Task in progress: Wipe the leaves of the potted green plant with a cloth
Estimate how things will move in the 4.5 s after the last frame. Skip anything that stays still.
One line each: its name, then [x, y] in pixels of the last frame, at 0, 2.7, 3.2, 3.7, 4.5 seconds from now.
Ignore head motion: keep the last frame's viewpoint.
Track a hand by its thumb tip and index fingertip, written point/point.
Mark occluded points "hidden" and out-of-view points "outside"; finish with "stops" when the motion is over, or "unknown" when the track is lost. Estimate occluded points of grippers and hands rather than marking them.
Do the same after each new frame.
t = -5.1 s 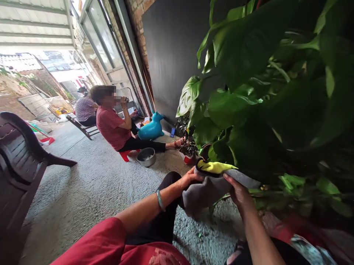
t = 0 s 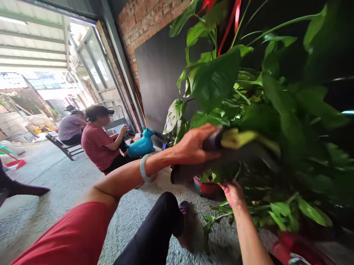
gray and yellow cleaning cloth: [230, 153] [231, 166] [212, 195] [205, 195] [196, 231]
left hand: [217, 157]/[222, 138] [225, 174]/[223, 154] [207, 206]/[207, 188] [207, 192]/[207, 180] [166, 184]/[181, 184]

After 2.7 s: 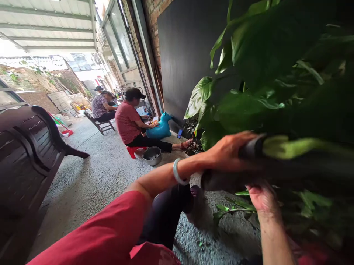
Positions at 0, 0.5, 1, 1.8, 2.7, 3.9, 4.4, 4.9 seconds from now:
gray and yellow cleaning cloth: [271, 163] [233, 189] [227, 188] [216, 221] [210, 217] [235, 232] [221, 208] [252, 193]
left hand: [260, 170]/[260, 147] [226, 198]/[228, 181] [232, 185]/[231, 173] [190, 169]/[203, 172] [203, 159]/[206, 164] [237, 219]/[244, 196] [222, 202]/[237, 200] [227, 169]/[227, 152]

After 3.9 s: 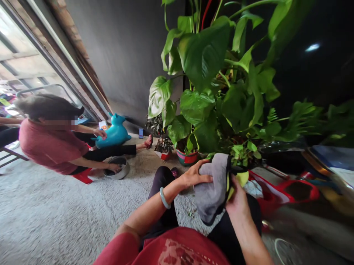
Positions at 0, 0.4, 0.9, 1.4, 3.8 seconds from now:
gray and yellow cleaning cloth: [215, 188] [205, 178] [219, 159] [245, 126] [284, 108]
left hand: [215, 179]/[212, 164] [205, 174]/[212, 168] [203, 150]/[197, 139] [194, 136]/[190, 133] [185, 137]/[190, 137]
right hand: [230, 173]/[225, 174] [236, 180]/[241, 163] unknown

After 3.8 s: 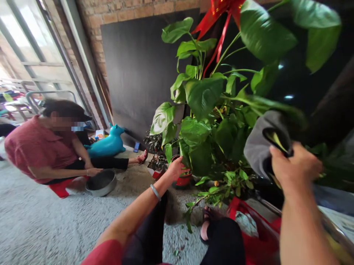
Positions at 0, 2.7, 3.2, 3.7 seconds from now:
gray and yellow cleaning cloth: [268, 144] hidden [227, 196] [263, 208]

